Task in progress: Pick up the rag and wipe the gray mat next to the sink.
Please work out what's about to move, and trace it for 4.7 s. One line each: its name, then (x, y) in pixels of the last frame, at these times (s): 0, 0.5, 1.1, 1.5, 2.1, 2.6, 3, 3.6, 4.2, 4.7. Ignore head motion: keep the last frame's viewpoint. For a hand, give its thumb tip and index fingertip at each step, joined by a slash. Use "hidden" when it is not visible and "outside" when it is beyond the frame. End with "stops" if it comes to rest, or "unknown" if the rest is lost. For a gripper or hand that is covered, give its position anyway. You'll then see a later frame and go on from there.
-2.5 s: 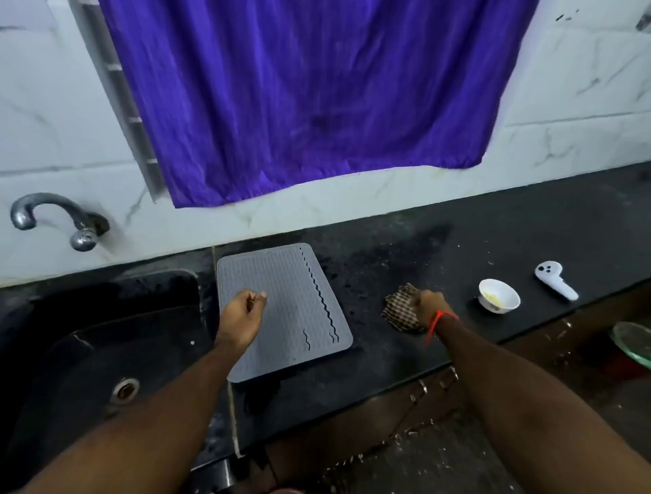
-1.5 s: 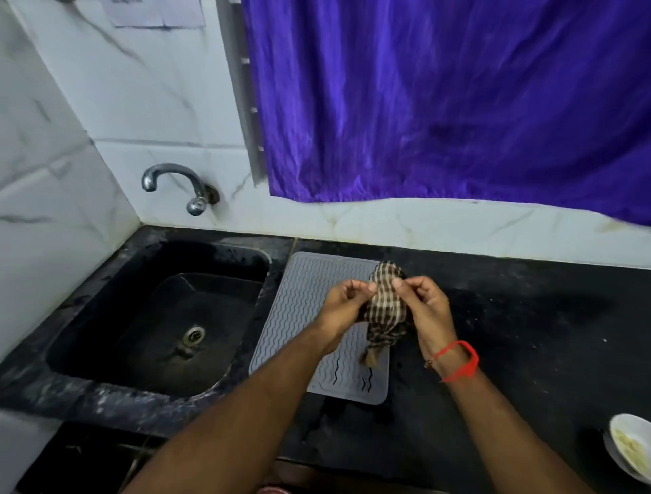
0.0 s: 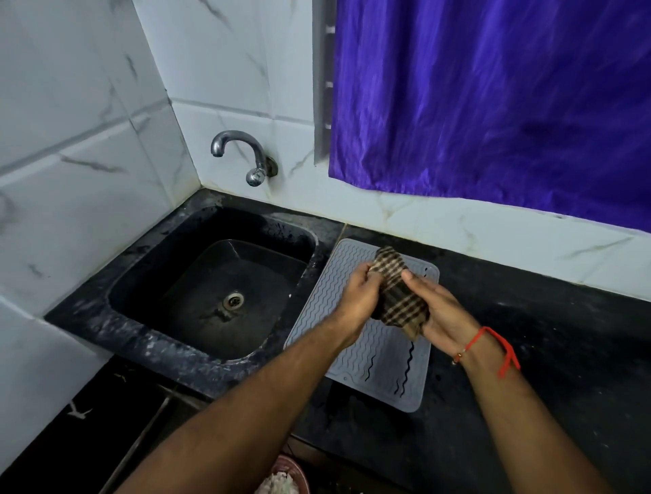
brown checkered rag: (397, 293) (376, 302) (335, 294) (308, 323) (325, 294) (297, 340) (291, 351) (331, 271) (332, 257) (303, 335)
left hand: (380, 273)/(388, 269) (365, 260)/(372, 274) (308, 341)/(299, 330) (309, 348)/(286, 327) (316, 353)/(284, 328) (318, 354)/(254, 334) (316, 359)/(258, 335) (317, 359)/(289, 328) (315, 357)/(287, 329) (318, 355)/(285, 333)
right hand: (400, 276)/(386, 275) (370, 276)/(361, 265) (340, 306)/(328, 287) (326, 322)/(300, 313) (337, 294)/(320, 290) (312, 338)/(294, 336) (311, 368)/(293, 361) (344, 271)/(331, 270) (340, 258)/(333, 261) (316, 351)/(303, 347)

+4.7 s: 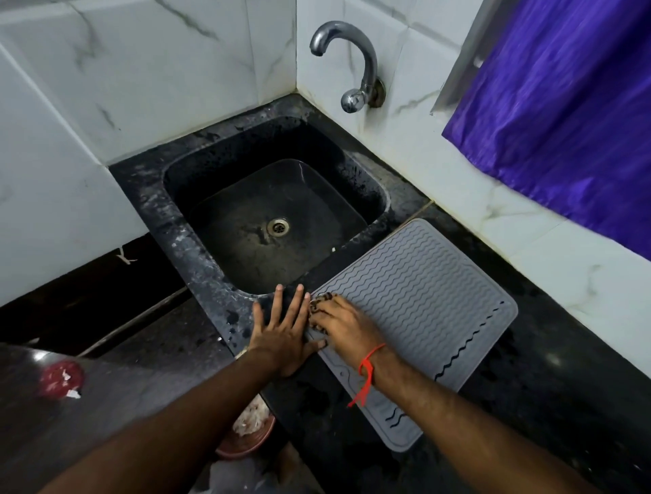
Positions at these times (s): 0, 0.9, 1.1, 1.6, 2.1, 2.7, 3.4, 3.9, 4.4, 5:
brown checkered rag: (320, 308) (310, 324) (316, 334) (362, 292) (442, 223) (378, 255) (312, 341) (340, 318) (369, 293) (418, 268)
left hand: (326, 337)/(305, 293) (324, 346)/(303, 293) (327, 352)/(305, 291) (329, 350)/(307, 292) (329, 349)/(307, 291) (330, 348)/(307, 290) (329, 363)/(307, 293) stops
right hand: (326, 333)/(315, 320) (316, 349)/(303, 330) (320, 351)/(304, 317) (376, 303)/(359, 287) (455, 231)/(443, 219) (390, 263)/(375, 252) (318, 356)/(307, 337) (351, 328)/(336, 312) (387, 300)/(369, 284) (431, 274)/(417, 265)

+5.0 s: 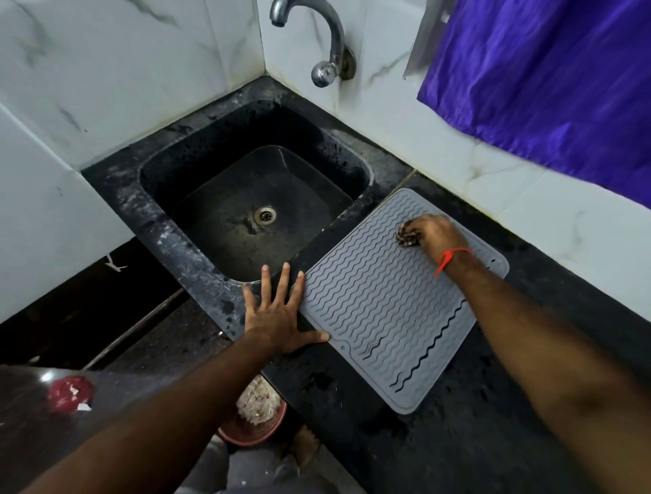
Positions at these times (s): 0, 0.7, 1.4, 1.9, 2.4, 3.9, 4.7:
brown checkered rag: (408, 235) (363, 260) (411, 205) (327, 305) (321, 309) (346, 343) (332, 327)
left hand: (332, 337)/(300, 269) (344, 334)/(322, 268) (346, 328)/(322, 263) (338, 339)/(319, 269) (307, 347)/(320, 271) (304, 326)/(317, 281) (321, 315)/(314, 284)
right hand: (421, 240)/(406, 233) (379, 260)/(364, 257) (421, 205)/(412, 199) (325, 315)/(326, 300) (328, 319)/(321, 310) (367, 345)/(363, 351) (341, 334)/(337, 312)

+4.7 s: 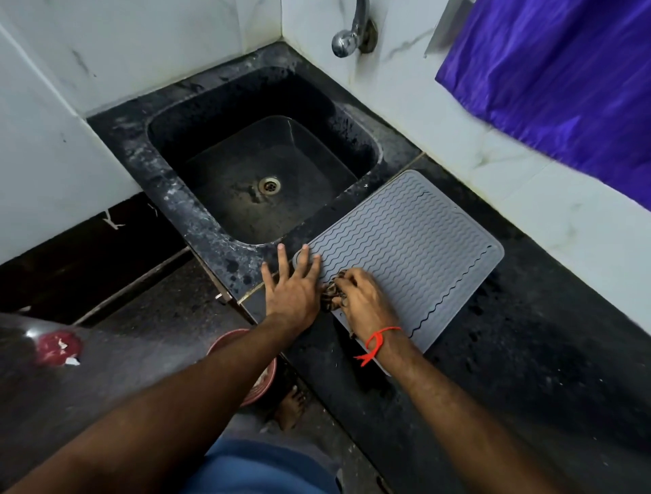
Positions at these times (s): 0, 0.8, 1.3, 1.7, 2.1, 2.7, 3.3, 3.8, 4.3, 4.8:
brown checkered rag: (333, 293) (404, 222) (420, 185) (434, 208) (384, 246) (388, 250) (335, 315) (363, 287) (363, 291) (424, 230)
left hand: (323, 281)/(318, 252) (325, 283)/(315, 252) (328, 274)/(309, 279) (330, 276)/(316, 256) (323, 279)/(319, 249) (323, 276)/(322, 249) (320, 279)/(320, 252) (337, 294)/(319, 251) (346, 317)/(315, 252) (344, 313)/(316, 252)
right hand: (341, 300)/(338, 279) (416, 225)/(409, 219) (429, 185)/(426, 178) (447, 212)/(440, 201) (395, 251)/(388, 242) (401, 258)/(397, 243) (340, 324)/(337, 316) (372, 290)/(366, 277) (377, 288)/(364, 282) (435, 235)/(428, 221)

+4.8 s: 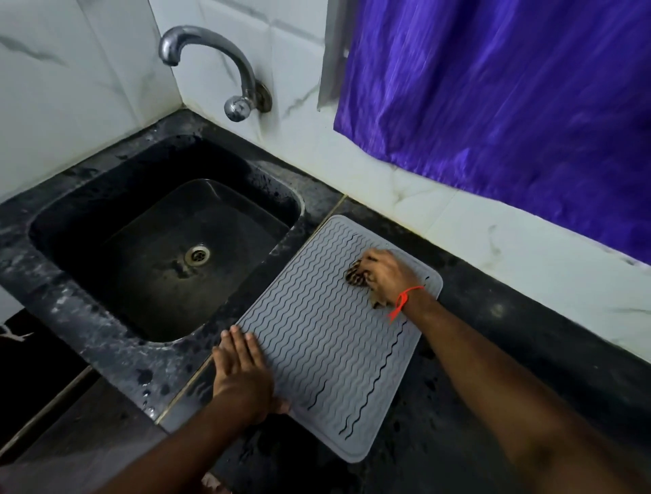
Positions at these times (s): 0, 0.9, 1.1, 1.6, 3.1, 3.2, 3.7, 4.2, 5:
brown checkered rag: (359, 276) (364, 240) (381, 250) (379, 279) (311, 347) (288, 370) (301, 365) (327, 337) (361, 261)
left hand: (287, 397)/(243, 332) (289, 394)/(244, 329) (289, 397)/(243, 330) (292, 398)/(247, 325) (277, 429)/(247, 331) (276, 429)/(247, 331) (301, 403)/(249, 329) (303, 401)/(247, 328) (304, 397)/(250, 325)
right hand: (371, 280)/(361, 266) (363, 244)/(359, 233) (384, 247)/(381, 239) (385, 279)/(375, 265) (318, 350)/(306, 338) (298, 380)/(286, 375) (300, 362)/(289, 342) (333, 331)/(319, 328) (364, 258)/(353, 251)

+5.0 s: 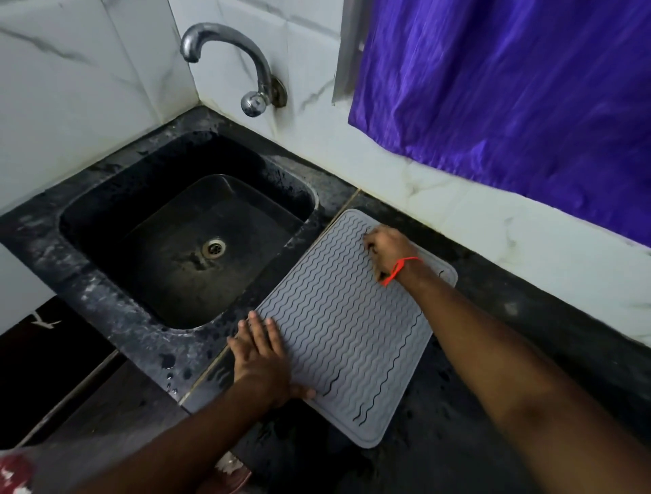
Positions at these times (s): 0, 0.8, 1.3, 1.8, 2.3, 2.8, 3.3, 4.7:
brown checkered rag: (373, 256) (310, 365) (377, 250) (382, 234) (270, 349) (342, 346) (359, 354) (348, 372)
left hand: (317, 388)/(265, 317) (317, 396)/(255, 321) (318, 396)/(257, 321) (317, 392)/(256, 319) (313, 395)/(247, 317) (299, 368)/(265, 313) (306, 379)/(273, 318) (335, 412)/(287, 331)
right hand: (377, 253)/(366, 246) (304, 356)/(288, 344) (387, 247)/(377, 238) (388, 226)/(384, 216) (278, 359)/(275, 352) (337, 343)/(327, 321) (364, 352)/(351, 344) (341, 368)/(337, 345)

